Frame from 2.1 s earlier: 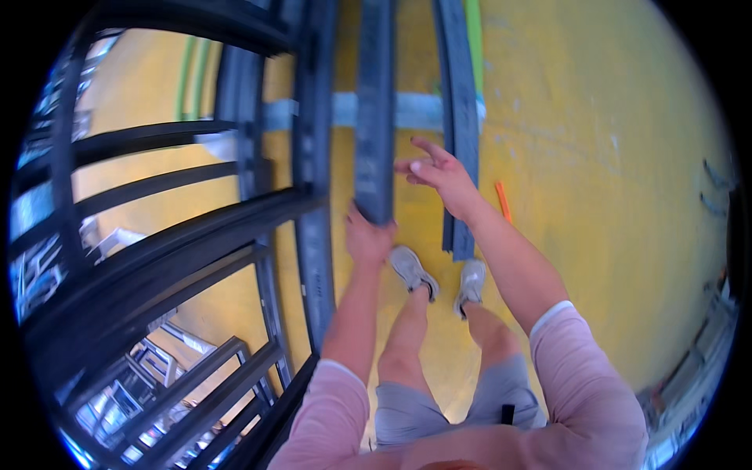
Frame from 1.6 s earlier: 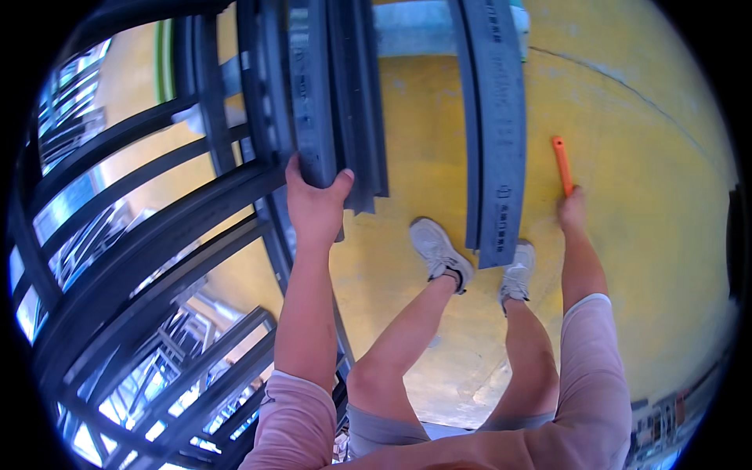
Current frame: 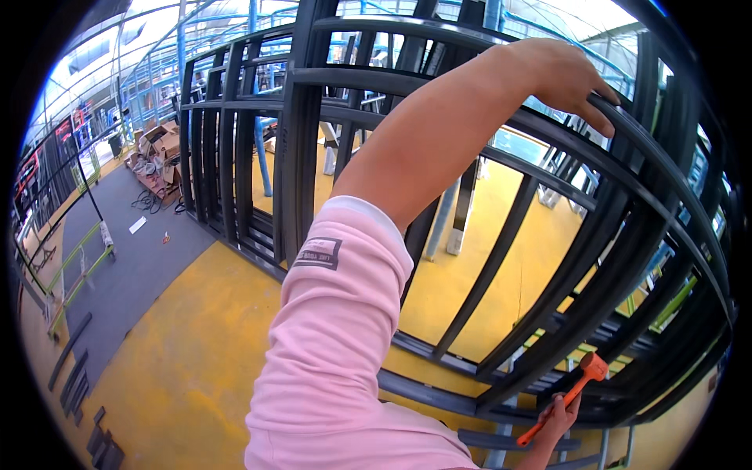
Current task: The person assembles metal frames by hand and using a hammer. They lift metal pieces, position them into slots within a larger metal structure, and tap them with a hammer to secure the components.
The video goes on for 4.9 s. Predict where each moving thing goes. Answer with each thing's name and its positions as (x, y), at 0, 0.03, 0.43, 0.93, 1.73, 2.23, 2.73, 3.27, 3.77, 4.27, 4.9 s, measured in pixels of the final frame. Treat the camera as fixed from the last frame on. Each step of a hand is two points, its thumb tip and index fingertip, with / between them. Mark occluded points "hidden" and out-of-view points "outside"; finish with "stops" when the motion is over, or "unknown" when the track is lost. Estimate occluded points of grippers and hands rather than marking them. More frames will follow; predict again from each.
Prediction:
orange mallet: (572, 392) (570, 388) (545, 383) (549, 379) (551, 370) (550, 376) (625, 330) (676, 244) (669, 248) (685, 208) (679, 241)
dark metal strip: (576, 89) (567, 86) (496, 87) (514, 89) (526, 108) (523, 102) (512, 113) (505, 110) stops
left hand: (608, 144)/(602, 98) (594, 136)/(588, 92) (524, 108)/(513, 82) (523, 102)/(508, 84) (496, 100)/(494, 91) (494, 95)/(487, 85) (489, 105)/(486, 90) (475, 119)/(486, 97) (474, 118)/(489, 96) (472, 115)/(486, 96) (487, 126)/(494, 110)
right hand: (560, 399)/(578, 384) (556, 395)/(574, 381) (531, 387)/(546, 381) (536, 384)/(549, 377) (534, 380)/(547, 371) (533, 384)/(546, 377) (614, 340)/(628, 333) (670, 247)/(684, 237) (664, 256)/(678, 245) (683, 220)/(689, 203) (672, 252)/(682, 237)

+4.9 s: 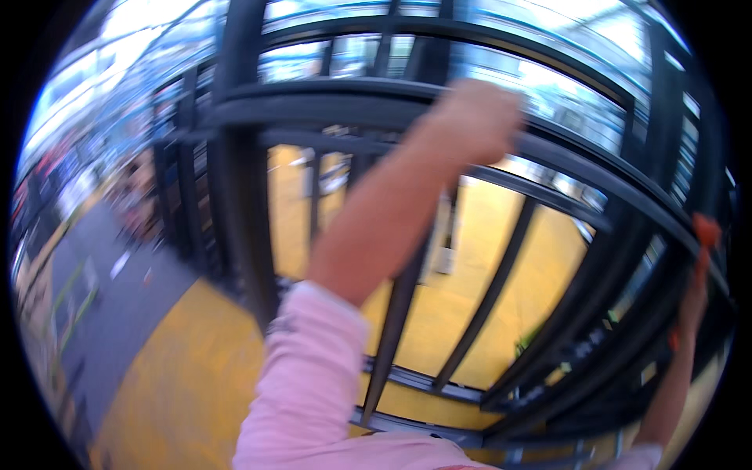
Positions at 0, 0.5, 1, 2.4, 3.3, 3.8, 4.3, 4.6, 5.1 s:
orange mallet: (701, 258) (681, 205) (596, 95) (635, 128) (706, 233) (697, 230) (703, 237) (699, 277) (685, 271)
dark metal strip: (511, 115) (485, 109) (461, 101) (492, 116) (547, 146) (571, 151) (582, 158) stops
left hand: (487, 144)/(495, 119) (494, 134)/(498, 120) (490, 141)/(494, 120) (471, 129)/(493, 112) (505, 159)/(525, 125) (589, 187)/(606, 167) (587, 183)/(599, 167) stops

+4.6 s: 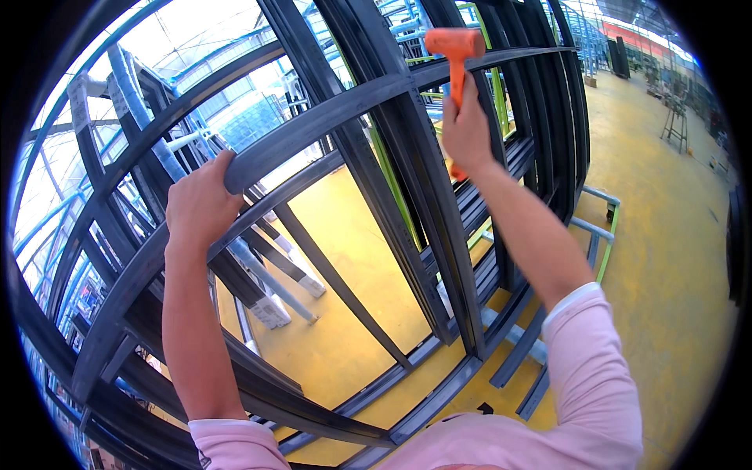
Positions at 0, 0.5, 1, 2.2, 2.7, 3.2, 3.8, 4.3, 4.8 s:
orange mallet: (456, 85) (437, 98) (489, 310) (421, 91) (474, 167) (541, 444) outside (556, 374) (558, 299)
dark metal strip: (206, 182) (195, 193) (184, 201) stops
dark metal strip: (525, 341) (525, 341) (525, 341) (525, 341) (525, 341) (525, 341) (534, 328) (559, 322) (406, 121)
left hand: (232, 189)/(230, 159) (231, 191)/(228, 161) (354, 107)/(317, 99) (380, 100)/(355, 89) (382, 87)/(343, 83) unknown
right hand: (448, 100)/(464, 69) (434, 121)/(445, 90) (488, 321)/(488, 303) (423, 114)/(432, 81) (475, 188)/(479, 162) (536, 448)/(538, 445) outside (545, 381)/(550, 379) (550, 329)/(554, 309)

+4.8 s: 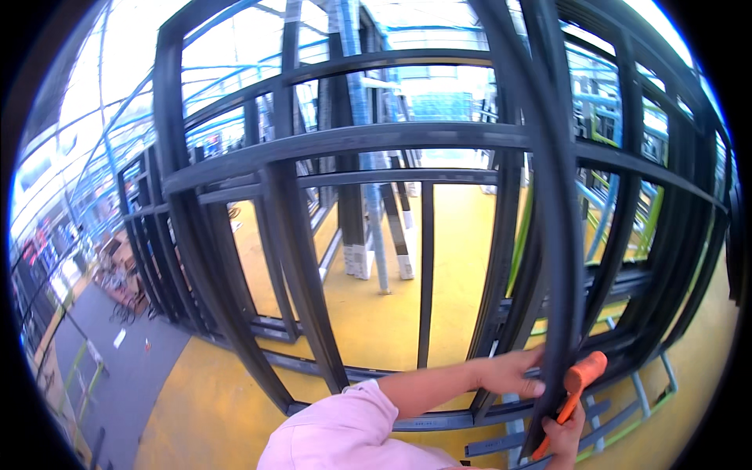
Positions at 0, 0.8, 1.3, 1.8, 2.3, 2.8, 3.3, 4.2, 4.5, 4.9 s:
orange mallet: (570, 403) (551, 121) (535, 127) (520, 133) (505, 139) (512, 116) hidden hidden outside outside
dark metal strip: (552, 176) (392, 53) (408, 5) outside outside outside outside outside outside outside
left hand: (539, 398)/(566, 341) (382, 29)/(349, 37) outside/(346, 7) outside outside outside outside outside outside outside
right hand: (545, 422)/(561, 408) (544, 143)/(546, 116) unknown

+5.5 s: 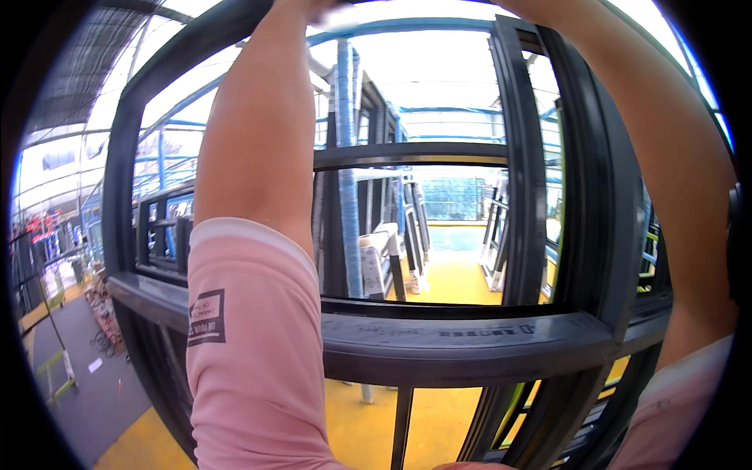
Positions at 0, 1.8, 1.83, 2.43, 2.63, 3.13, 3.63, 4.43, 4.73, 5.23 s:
orange mallet: hidden (650, 41) (650, 53) (610, 55) (621, 95) (674, 418) (609, 405) hidden hidden hidden
dark metal strip: (261, 9) (281, 6) (281, 6) (281, 6) (281, 6) hidden hidden hidden hidden hidden
left hand: outside (210, 343)/(196, 313) (232, 357)/(215, 319) (278, 361)/(263, 329) (273, 357)/(259, 326) (292, 347)/(270, 317) (304, 339)/(282, 310) outside outside unknown
right hand: outside (649, 53)/(637, 65) (651, 67)/(638, 78) (615, 65)/(603, 52) (616, 86)/(614, 111) (641, 434)/(663, 407) (573, 421)/(583, 418) unknown

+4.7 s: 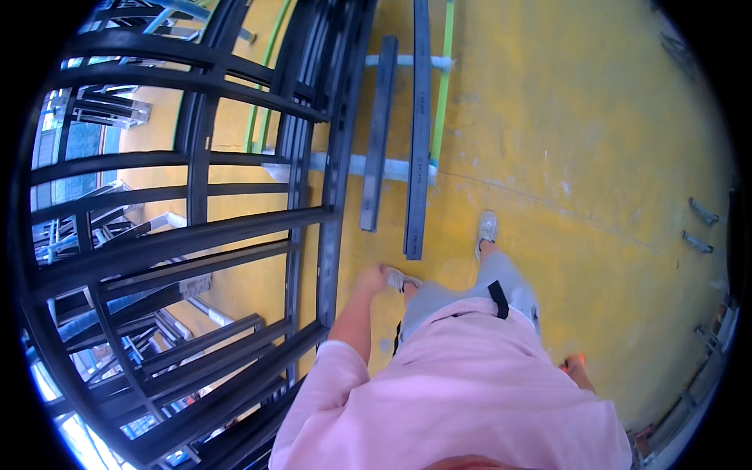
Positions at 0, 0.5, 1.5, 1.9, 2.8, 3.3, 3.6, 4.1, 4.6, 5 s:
orange mallet: (573, 363) (576, 143) (549, 85) (484, 8) hidden hidden hidden hidden hidden hidden
dark metal strip: (378, 132) (378, 132) (388, 103) (426, 11) outside hidden hidden hidden hidden hidden
left hand: (385, 271)/(382, 270) (434, 171)/(428, 170) (395, 135)/(376, 129) (448, 26)/(431, 35) unknown
right hand: (570, 353)/(568, 354) (577, 160)/(580, 163) (554, 90)/(561, 94) (481, 10)/(482, 17) unknown

